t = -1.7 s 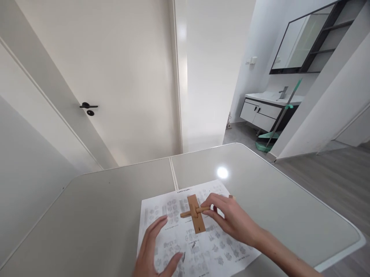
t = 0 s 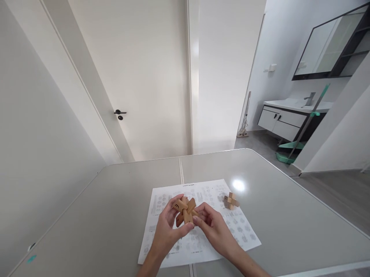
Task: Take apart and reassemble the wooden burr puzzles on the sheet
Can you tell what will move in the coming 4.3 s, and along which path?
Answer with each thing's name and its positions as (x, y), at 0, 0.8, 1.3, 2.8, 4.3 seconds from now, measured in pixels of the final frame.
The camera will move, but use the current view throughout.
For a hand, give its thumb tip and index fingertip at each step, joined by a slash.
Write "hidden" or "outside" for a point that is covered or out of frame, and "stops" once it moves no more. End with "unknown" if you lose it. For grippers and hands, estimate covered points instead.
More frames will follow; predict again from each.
dark wooden cross puzzle of flat slats: (186, 211) (193, 217) (191, 217) (185, 209) (192, 210)
left hand: (192, 222)/(184, 196) (203, 226)/(197, 199) (201, 227)/(199, 199) (194, 220)/(173, 193) (174, 202)/(179, 201)
right hand: (193, 215)/(195, 219) (196, 226)/(199, 229) (195, 227)/(200, 218) (191, 220)/(193, 217) (196, 215)/(196, 215)

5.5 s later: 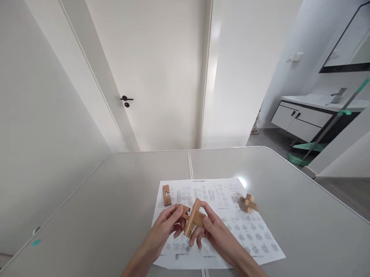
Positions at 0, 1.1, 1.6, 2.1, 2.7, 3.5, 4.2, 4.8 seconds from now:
dark wooden cross puzzle of flat slats: (193, 217) (165, 198) (166, 197) (168, 193) stops
small light wooden burr puzzle: (249, 203) (249, 203) (249, 203) (249, 203) (247, 200) (210, 201) (202, 194) (206, 190)
left hand: (184, 206)/(186, 221) (158, 188)/(156, 201) (162, 188)/(157, 195) (159, 191)/(156, 190) (180, 207)/(178, 208) (215, 214)/(213, 196) (207, 202)/(203, 186) (201, 201)/(198, 187)
right hand: (204, 214)/(191, 207) (181, 193)/(183, 198) (174, 189)/(176, 192) (190, 202)/(188, 202) (253, 204)/(255, 209) (220, 208)/(212, 221) (210, 193)/(207, 190) (215, 185)/(210, 187)

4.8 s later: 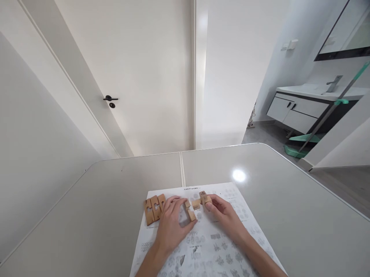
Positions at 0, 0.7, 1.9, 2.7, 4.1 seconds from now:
small light wooden burr puzzle: (198, 204) (195, 208) (192, 203) (185, 210) (174, 201)
left hand: (192, 219)/(188, 202) (192, 214)/(193, 216) (185, 208)/(183, 212) (189, 223)/(183, 196) (199, 230)/(206, 222)
right hand: (207, 203)/(201, 203) (200, 213)/(197, 206) (201, 208)/(202, 202) (197, 224)/(189, 210) (205, 218)/(196, 216)

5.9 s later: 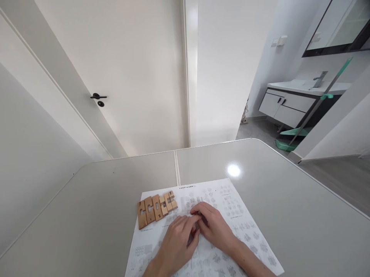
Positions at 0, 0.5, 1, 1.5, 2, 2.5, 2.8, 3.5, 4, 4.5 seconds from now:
dark wooden cross puzzle of flat slats: (150, 211) (150, 211) (150, 211) (150, 211) (152, 212) (152, 211) (150, 213) (155, 240) (187, 243) (204, 239)
left hand: (195, 231)/(202, 222) (195, 231)/(203, 218) (195, 231)/(202, 219) (195, 231)/(203, 218) (157, 217)/(156, 203) (158, 218)/(154, 195) (154, 220)/(151, 198) (159, 255)/(159, 220) (195, 264)/(188, 218) (209, 276)/(199, 214)
right hand: (202, 219)/(192, 218) (204, 215)/(193, 215) (205, 216)/(194, 214) (204, 215)/(194, 213) (199, 211)/(194, 212) (198, 209)/(195, 213) (198, 209)/(195, 214) (197, 212)/(194, 217) (187, 242)/(175, 236) (206, 237)/(194, 233)

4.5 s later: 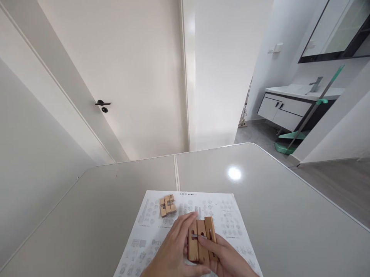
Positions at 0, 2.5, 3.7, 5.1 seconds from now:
dark wooden cross puzzle of flat slats: (201, 239) (218, 231) (217, 230) hidden
left hand: (205, 271)/(196, 215) (216, 238)/(215, 246) (213, 241)/(216, 251) unknown
right hand: (202, 235)/(192, 232) (229, 232)/(215, 219) unknown

